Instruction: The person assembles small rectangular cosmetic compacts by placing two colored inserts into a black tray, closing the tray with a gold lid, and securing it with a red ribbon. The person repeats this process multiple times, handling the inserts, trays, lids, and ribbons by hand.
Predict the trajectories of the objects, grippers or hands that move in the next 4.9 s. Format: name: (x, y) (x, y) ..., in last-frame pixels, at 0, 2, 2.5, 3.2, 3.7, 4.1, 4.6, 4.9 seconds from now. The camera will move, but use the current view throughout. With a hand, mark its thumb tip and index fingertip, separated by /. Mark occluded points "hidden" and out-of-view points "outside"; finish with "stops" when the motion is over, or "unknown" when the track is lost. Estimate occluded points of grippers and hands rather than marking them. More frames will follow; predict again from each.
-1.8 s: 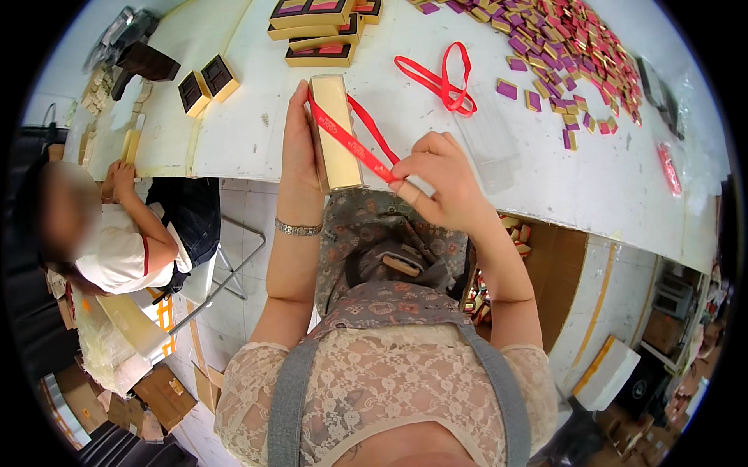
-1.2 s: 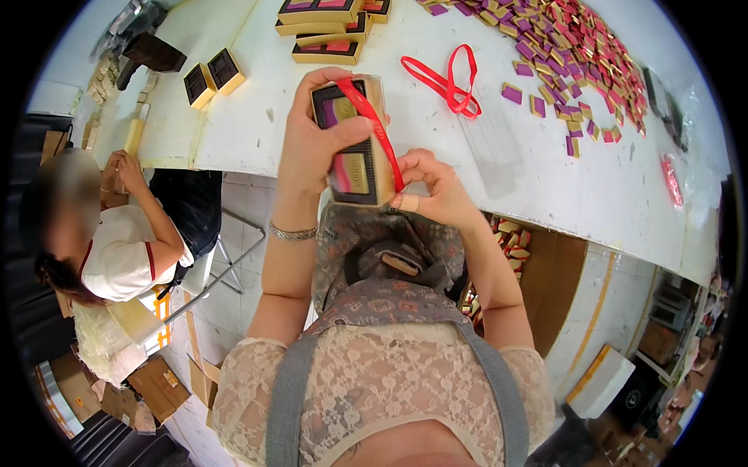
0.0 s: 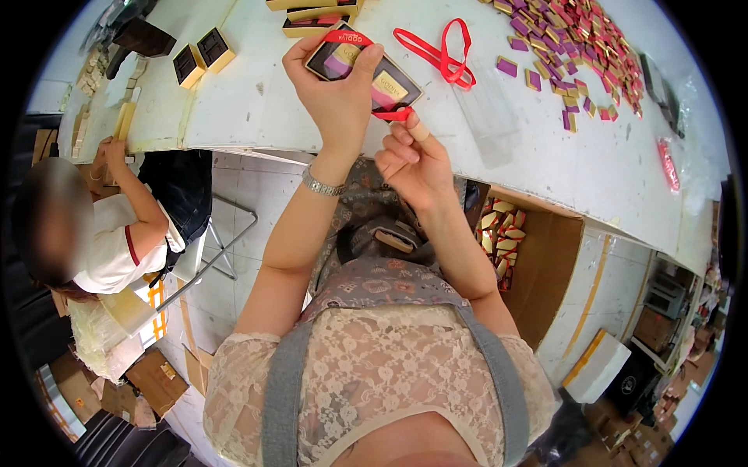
gold tray with purple and pink inserts: hidden hidden hidden hidden hidden (329, 6) (344, 117) (411, 150)
clear plastic sleeve: hidden (398, 131) (402, 117) (391, 187) (338, 133) (226, 109) (344, 115) (412, 136)
left hand: (370, 45)/(314, 38) (366, 101)/(374, 99) (390, 137)/(372, 95) (386, 180)/(364, 144) (362, 160)/(318, 109) (171, 114)/(203, 77) (261, 92)/(302, 68) (402, 145)/(374, 110)
right hand: (411, 118)/(394, 119) (429, 162)/(428, 141) (398, 145)/(416, 115) (394, 151)/(392, 140) (343, 149)/(337, 123) (355, 30)/outside (374, 181)/(413, 92) (423, 116)/(432, 98)

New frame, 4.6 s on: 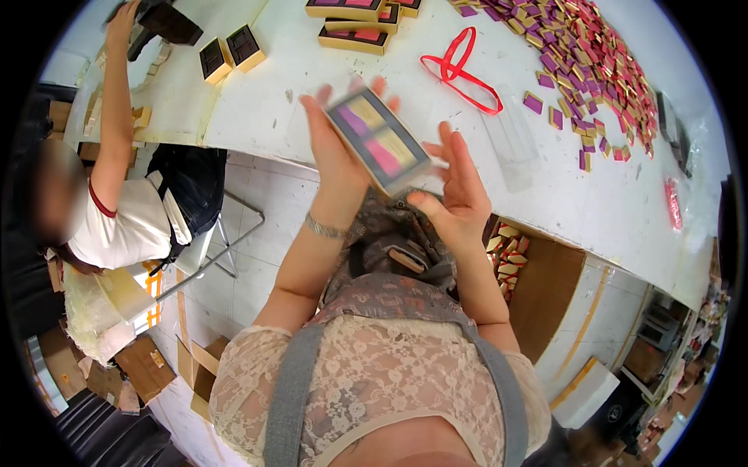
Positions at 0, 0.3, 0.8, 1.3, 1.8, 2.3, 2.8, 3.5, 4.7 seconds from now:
gold tray with purple and pink inserts: (378, 140) (439, 180) (417, 197) (410, 207) (417, 179) (364, 190) (413, 167) (375, 133) (385, 134)
clear plastic sleeve: (374, 135) (441, 167) (419, 188) (414, 197) (417, 179) (364, 190) (413, 167) (375, 133) (385, 134)
red ribbon loop: (458, 54) (458, 54) (458, 54) (458, 54) (458, 54) (452, 55) (463, 142) (387, 159) (400, 104)
left hand: (294, 102)/(336, 82) (431, 175)/(407, 136) (424, 180)/(411, 136) (425, 191)/(408, 148) (390, 181)/(387, 144) (347, 160)/(377, 151) (410, 124)/(406, 99) (355, 72)/(385, 77) (396, 118)/(390, 68)
right hand: (404, 209)/(449, 125) (456, 150)/(463, 131) (430, 158)/(439, 158) (430, 162)/(428, 154) (419, 206)/(418, 187) (468, 52)/(464, 36) (452, 109)/(445, 133) (426, 210)/(426, 206) (417, 189)/(413, 175)

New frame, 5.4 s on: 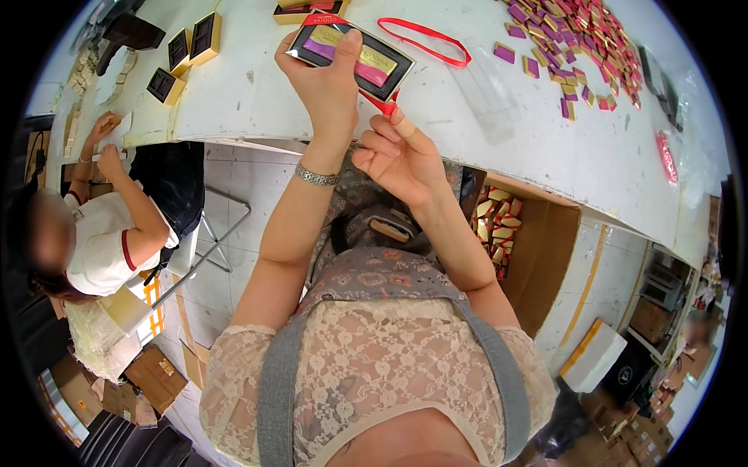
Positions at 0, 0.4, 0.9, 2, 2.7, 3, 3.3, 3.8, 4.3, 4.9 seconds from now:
gold tray with purple and pink inserts: (353, 61) (414, 155) hidden hidden hidden hidden hidden hidden hidden hidden
clear plastic sleeve: (353, 61) (414, 155) hidden hidden hidden hidden hidden hidden hidden hidden
red ribbon loop: (381, 103) (427, 120) hidden hidden hidden hidden hidden hidden hidden hidden
gold tray with purple and pink inserts: outside outside outside outside outside outside outside (367, 88) (423, 141) (392, 166)
clear plastic sleeve: hidden hidden (487, 101) (391, 142) (388, 183) (344, 132) (311, 168) (265, 83) (398, 135) (393, 157)
left hand: (356, 34)/(306, 32) (423, 137)/(401, 100) (411, 139)/(415, 127) (386, 139)/(372, 104) (388, 174)/(379, 138) (358, 159)/(327, 107) (253, 128)/(250, 79) (204, 89)/(240, 57) (384, 128)/(364, 100) (395, 148)/(384, 115)
right hand: (403, 111)/(390, 111) (424, 157)/(428, 126) (479, 74)/(493, 69) (397, 143)/(402, 116) (396, 148)/(392, 129) (351, 135)/(346, 114) outside (386, 132)/(403, 83) (424, 144)/(465, 83) (407, 111)/(408, 108)

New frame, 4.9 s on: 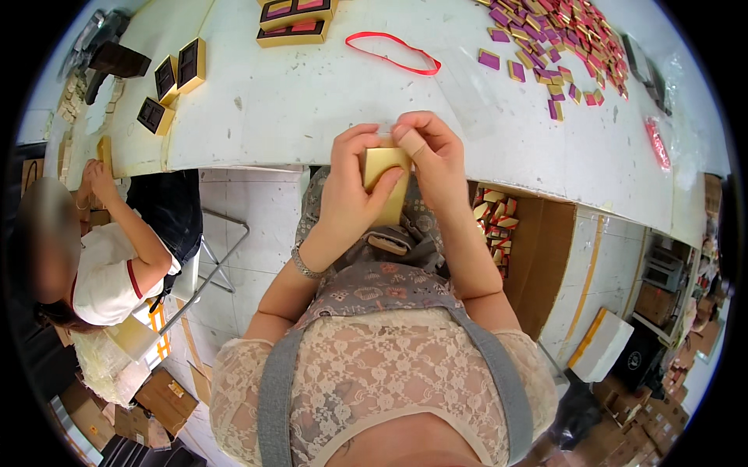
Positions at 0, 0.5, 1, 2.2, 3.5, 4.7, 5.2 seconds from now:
gold tray with purple and pink inserts: (386, 187) (381, 194) (330, 217) (315, 111) (351, 76) hidden hidden
clear plastic sleeve: (386, 177) (381, 190) (329, 216) (315, 111) (351, 76) hidden hidden
red ribbon loop: (393, 53) (393, 53) (393, 53) (332, 106) (388, 121) hidden hidden
left hand: (388, 168)/(374, 137) (389, 189)/(379, 150) (320, 188)/(357, 185) (258, 49)/(293, 32) (348, 39)/(297, 37) (563, 186)/(581, 160) (564, 210)/(588, 176)
right hand: (396, 131)/(398, 128) (400, 182)/(392, 163) (351, 283)/(342, 283) (356, 181)/(357, 138) (397, 124)/(393, 133) (596, 206)/(590, 205) (647, 119)/(649, 123)

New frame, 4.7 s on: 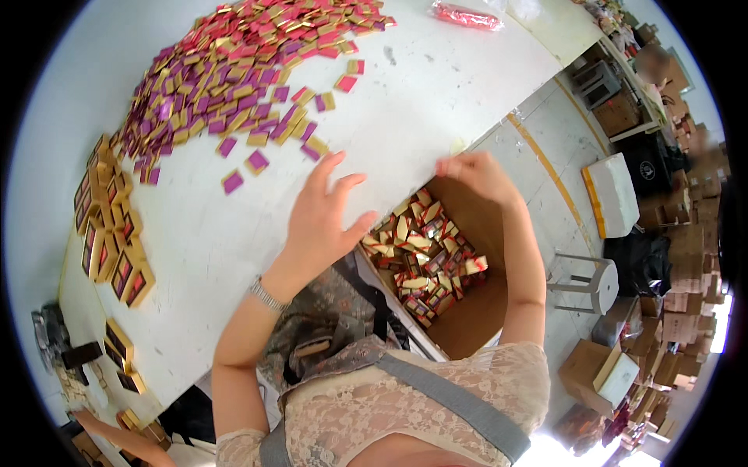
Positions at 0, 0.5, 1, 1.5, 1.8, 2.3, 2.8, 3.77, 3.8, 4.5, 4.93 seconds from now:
clear plastic bag of red ribbons: (466, 16) (468, 21) (253, 190) (161, 328) (165, 338) (178, 335) (187, 333) (215, 376) (218, 378) (210, 368) (112, 229)
left hand: (369, 216)/(359, 176) (410, 213)/(404, 156) (308, 223)/(226, 191) (163, 322)/(166, 294) (175, 324)/(175, 299) (200, 333)/(170, 321) (213, 336)/(188, 308) (228, 357)/(212, 310) (229, 357)/(211, 310) (197, 354)/(181, 316) (125, 222)/(94, 179)
right hand: (443, 166)/(442, 167) (436, 12)/(441, 12) (255, 124)/(288, 129) (234, 358)/(206, 346) (222, 339)/(208, 331) (229, 319)/(226, 312) (224, 331)/(217, 332) (223, 351)/(223, 349) (221, 341)/(220, 339) (273, 152)/(271, 158) (156, 210)/(118, 170)

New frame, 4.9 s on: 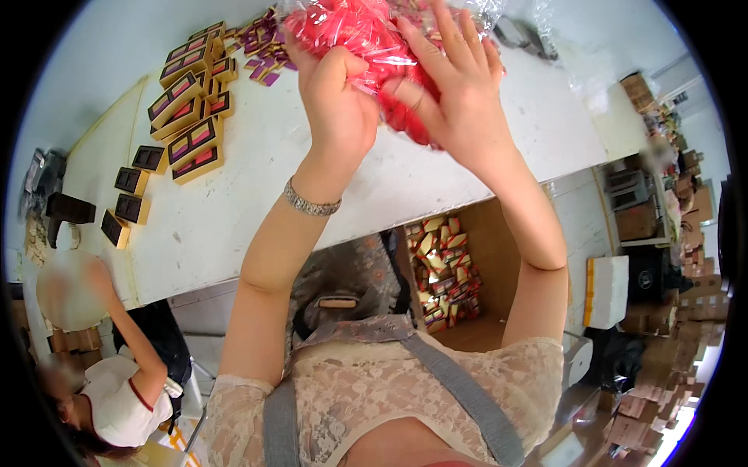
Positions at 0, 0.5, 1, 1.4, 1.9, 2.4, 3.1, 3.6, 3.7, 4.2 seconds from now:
clear plastic bag of red ribbons: (374, 53) outside outside (453, 19) (439, 23) (444, 39) (298, 108) (281, 128) (279, 152) (268, 233)
left hand: (353, 62)/(334, 16) (348, 68)/(322, 60) (339, 93)/(325, 84) (343, 94)/(330, 84) (340, 93)/(328, 83) (349, 97)/(333, 82) (245, 68)/(247, 52) (146, 157)/(145, 142) (144, 201)/(118, 198) (260, 196)/(259, 178)
right hand: (400, 76)/(411, 30) outside unknown

